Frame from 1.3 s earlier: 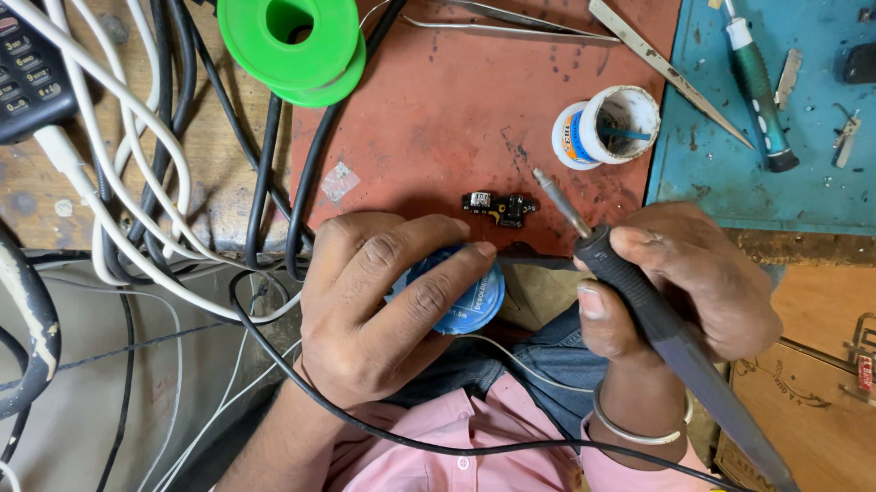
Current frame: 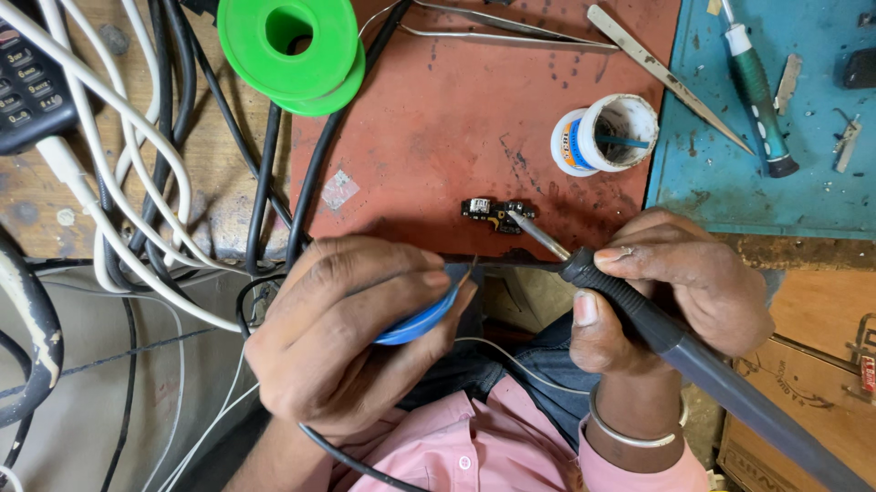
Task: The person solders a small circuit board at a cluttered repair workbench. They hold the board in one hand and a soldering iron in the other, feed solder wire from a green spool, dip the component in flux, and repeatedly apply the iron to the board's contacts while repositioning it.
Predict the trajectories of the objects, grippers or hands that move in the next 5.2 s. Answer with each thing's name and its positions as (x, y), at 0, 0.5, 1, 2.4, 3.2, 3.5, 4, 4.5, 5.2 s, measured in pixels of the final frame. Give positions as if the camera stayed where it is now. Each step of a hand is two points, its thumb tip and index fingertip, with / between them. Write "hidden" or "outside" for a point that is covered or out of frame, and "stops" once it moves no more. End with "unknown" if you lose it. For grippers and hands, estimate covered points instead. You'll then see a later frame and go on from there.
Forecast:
soldering iron with dark handle: (671, 342) (641, 381) (618, 360) (638, 344) (638, 348) stops
blue desoldering wick spool: (415, 314) (451, 350) (431, 364) (461, 302) (459, 294) (459, 294) (462, 288) (437, 320) (444, 319)
left hand: (460, 295)/(429, 266) (496, 359)/(493, 315) (469, 353)/(475, 301) (453, 289)/(487, 228) (449, 284)/(482, 226) (451, 285)/(479, 224) (446, 286)/(476, 223) (435, 311)/(458, 242) (438, 323)/(470, 271)
right hand: (586, 294)/(629, 251) (540, 351)/(585, 330) (516, 318)/(574, 297) (539, 278)/(582, 242) (539, 282)/(579, 244) (531, 293)/(576, 248) (518, 297)/(572, 249) (533, 308)/(577, 253) (532, 287)/(581, 244)

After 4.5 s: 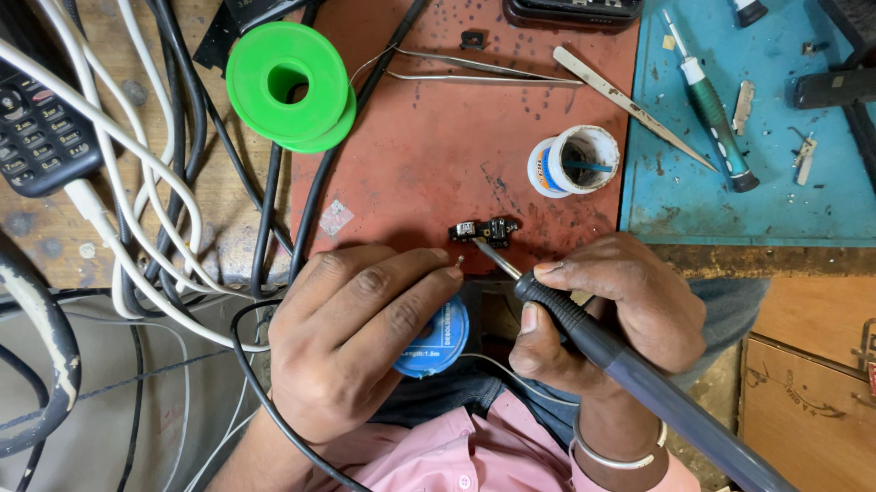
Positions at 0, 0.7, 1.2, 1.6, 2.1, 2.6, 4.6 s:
soldering iron with dark handle: (620, 364) (617, 362) (621, 359) (620, 356) (663, 361) (658, 371) hidden
blue desoldering wick spool: (428, 336) (436, 336) (430, 343) (437, 342) (396, 286) (449, 168) (449, 168)
left hand: (428, 328)/(446, 263) (432, 340)/(460, 289) (436, 346)/(453, 297) (434, 346)/(456, 297) (411, 277)/(404, 194) (431, 243)/(424, 189) (267, 197)/(303, 167)
right hand: (517, 322)/(559, 269) (517, 303)/(563, 260) (518, 314)/(567, 262) (518, 313)/(568, 258) (640, 322)/(678, 281) (653, 347)/(678, 282) unknown

